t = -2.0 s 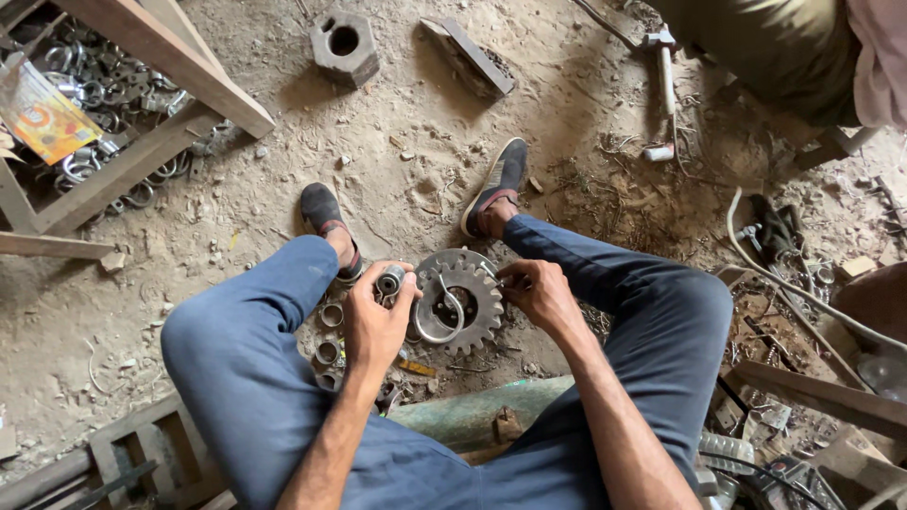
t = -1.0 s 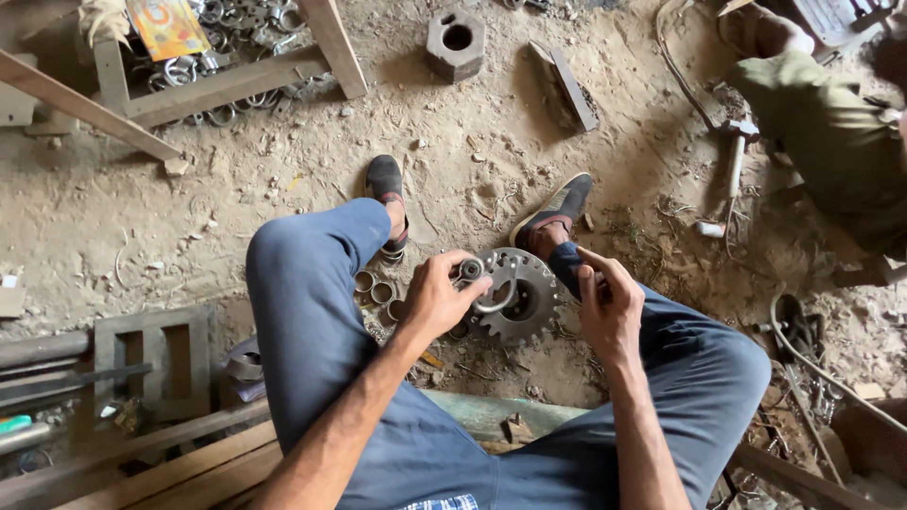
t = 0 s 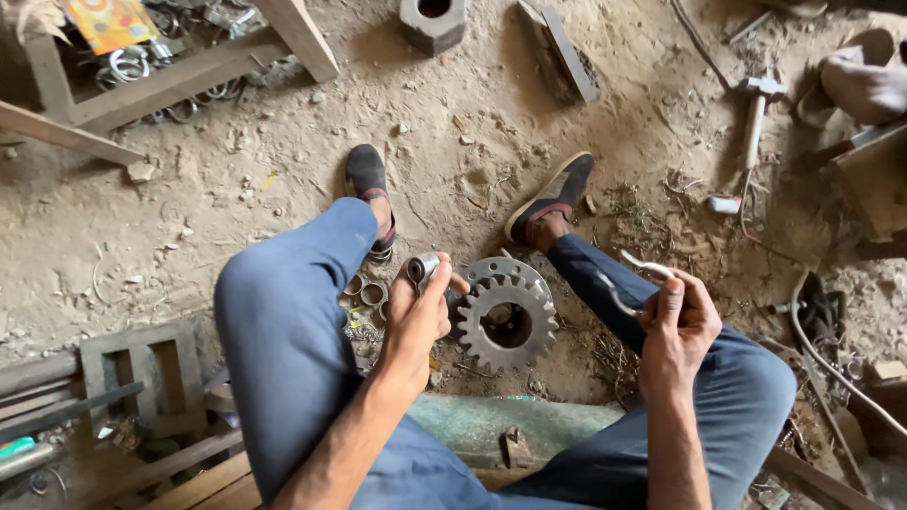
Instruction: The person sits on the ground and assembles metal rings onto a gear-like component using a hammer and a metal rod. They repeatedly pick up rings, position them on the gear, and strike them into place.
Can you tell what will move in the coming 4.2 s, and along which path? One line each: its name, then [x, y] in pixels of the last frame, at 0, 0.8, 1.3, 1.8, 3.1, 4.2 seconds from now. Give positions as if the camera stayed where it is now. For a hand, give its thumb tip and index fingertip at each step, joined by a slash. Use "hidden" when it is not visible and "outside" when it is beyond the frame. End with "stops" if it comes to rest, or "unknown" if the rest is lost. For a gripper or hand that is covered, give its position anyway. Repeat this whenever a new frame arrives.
steel cylinder with flat bracket: [421, 269] [432, 261] [430, 271] [430, 271] [446, 261] [460, 290]
open steel ring shackle: [635, 286] [564, 259] [506, 250] [505, 261] stops
left hand: [446, 265]/[450, 262] [453, 264]/[459, 257] [452, 273]/[456, 265] [454, 273]/[458, 266] [457, 270]/[460, 259] [469, 302]/[458, 282]
right hand: [671, 279]/[656, 271] [584, 252]/[578, 242] [518, 232]/[511, 219] [522, 244]/[516, 239] [554, 223]/[536, 234] outside

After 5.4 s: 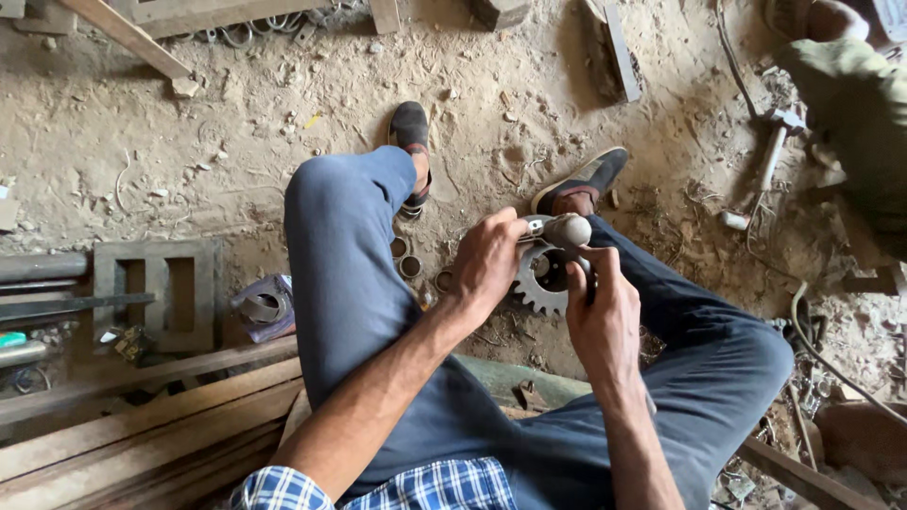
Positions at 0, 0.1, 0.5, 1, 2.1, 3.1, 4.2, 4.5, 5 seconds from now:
ball-peen hammer: [574, 252] [580, 246] [589, 249] [584, 246] [584, 260] [599, 260] [601, 246] [587, 256] [651, 259]
left hand: [527, 237]/[527, 233] [526, 239]/[528, 233] [516, 236]/[525, 232] [522, 238]/[522, 238] [517, 236]/[517, 235] [520, 238]/[509, 226] [520, 247]/[509, 238] stops
right hand: [575, 261]/[589, 252] [581, 259]/[594, 250] [586, 258]/[600, 252] [581, 255]/[598, 244] [585, 272]/[602, 268] [593, 276]/[606, 264] [589, 264]/[609, 247] [580, 270]/[598, 256] [625, 277]/[660, 270]

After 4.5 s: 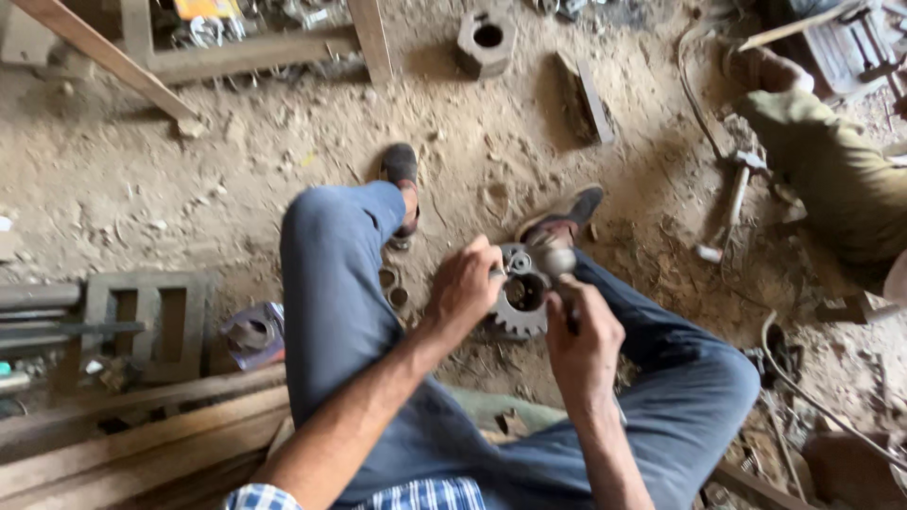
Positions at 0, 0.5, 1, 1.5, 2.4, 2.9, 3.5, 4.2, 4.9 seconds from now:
steel cylinder with flat bracket: [519, 262] [517, 265] [518, 270] [553, 275] [456, 234] [446, 190] hidden hidden [530, 257]
open steel ring shackle: [499, 246] [499, 246] [499, 246] [499, 246] [499, 246] [499, 246] [499, 246] [471, 254] [610, 267]
ball-peen hammer: [561, 282] [617, 284] [644, 334] hidden hidden hidden hidden hidden hidden
left hand: [505, 278]/[494, 269] [504, 278]/[492, 270] [509, 284]/[502, 275] [541, 290]/[554, 262] [474, 244]/[460, 224] [469, 201]/[468, 199] [467, 239]/[471, 238] [467, 244]/[462, 248] [567, 262]/[564, 256]
right hand: [555, 295]/[571, 282] [594, 301]/[625, 295] [637, 346]/[659, 330] [708, 465]/[717, 452] [690, 433]/[694, 390] [554, 274]/[543, 241] [566, 285]/[548, 262] [575, 282]/[571, 272] [606, 295]/[590, 289]

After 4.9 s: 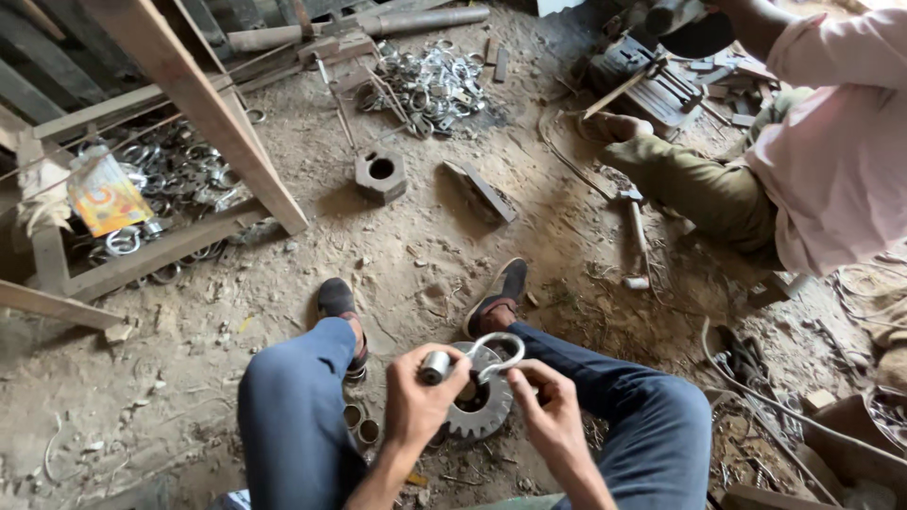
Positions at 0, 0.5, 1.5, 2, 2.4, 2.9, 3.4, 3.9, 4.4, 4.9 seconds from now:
steel cylinder with flat bracket: [435, 368] [463, 396] [459, 401] [467, 413] [467, 418] [469, 418] [468, 403] [462, 431] [466, 429] [470, 429]
open steel ring shackle: [496, 354] [510, 372] [485, 378] [481, 383] [482, 383] [485, 383] [478, 386] [485, 388] stops
left hand: [465, 361]/[462, 357] [487, 399]/[474, 386] [478, 405]/[464, 398] [472, 420]/[454, 393] [469, 442]/[446, 408] [469, 442]/[443, 409] [490, 401]/[490, 380] [477, 393]/[482, 381] [475, 383]/[471, 408] [478, 387]/[473, 401]
right hand: [510, 374]/[499, 372] [524, 383]/[513, 390] [492, 394]/[493, 402] [486, 398]/[499, 405] [489, 397]/[503, 406] [492, 394]/[510, 405] [502, 407]/[492, 370] [494, 405]/[499, 384] stops

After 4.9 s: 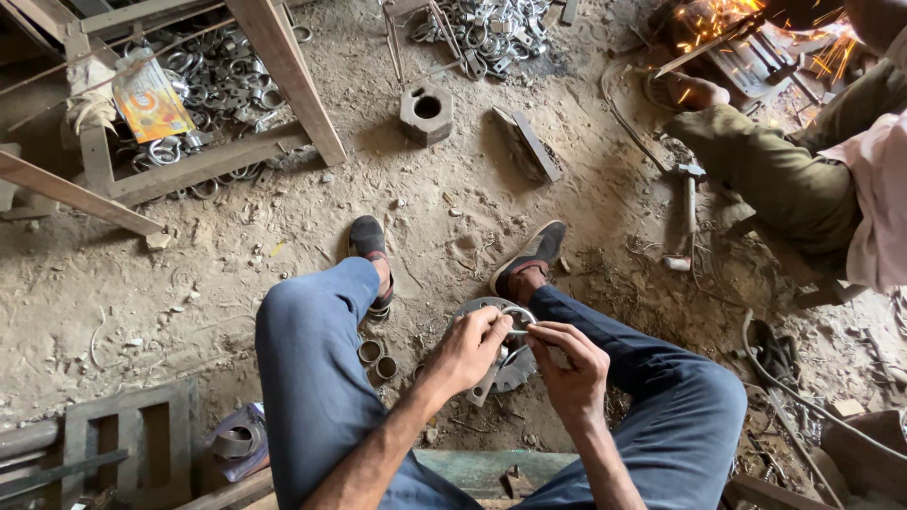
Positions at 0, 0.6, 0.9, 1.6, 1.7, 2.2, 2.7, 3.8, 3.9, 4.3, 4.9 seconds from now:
thin metal pin: [519, 333] [518, 328] [517, 329] [519, 327] [519, 328] [522, 330] [518, 334] [511, 337] [511, 335] [516, 325] [501, 313]
left hand: [509, 321]/[501, 334] [520, 329]/[510, 327] [520, 337]/[509, 324] [519, 333]/[517, 325] [520, 335]/[518, 324] [521, 333]/[516, 329] [511, 319]/[505, 338] [499, 305]/[488, 339] [502, 305]/[493, 335] [519, 321]/[514, 318] [513, 315]/[499, 313]
right hand: [531, 338]/[534, 324] [535, 335]/[539, 321] [534, 336]/[539, 322] [535, 336]/[541, 323] [536, 336]/[541, 323] [535, 336]/[540, 323] [533, 338]/[536, 324] [523, 349]/[515, 336] [524, 349]/[515, 335] [529, 341]/[525, 328] [542, 331]/[545, 313]

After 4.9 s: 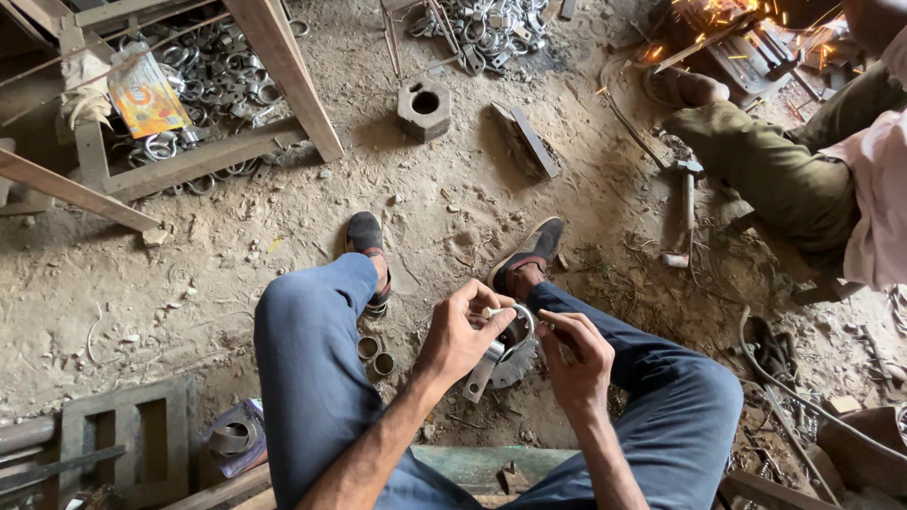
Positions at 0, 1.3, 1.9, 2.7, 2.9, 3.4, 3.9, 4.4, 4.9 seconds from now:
steel cylinder with flat bracket: [490, 353] [488, 350] [486, 343] [500, 334] [500, 321] [497, 319] [495, 325] [495, 317] [500, 313]
open steel ring shackle: [517, 322] [509, 322] [502, 318] [517, 311] [508, 295] [518, 302] [517, 308] [509, 294] [510, 288]
thin metal pin: [502, 310] [529, 328] [534, 317] [528, 324] [529, 323] [521, 325] [524, 319] stops
left hand: [514, 312]/[500, 309] [507, 365]/[468, 319] [486, 361]/[472, 338] [490, 334]/[493, 354] [489, 325]/[491, 343] [495, 324]/[489, 318] [493, 329]/[487, 321] [481, 321]/[485, 328] [491, 320]/[493, 325]

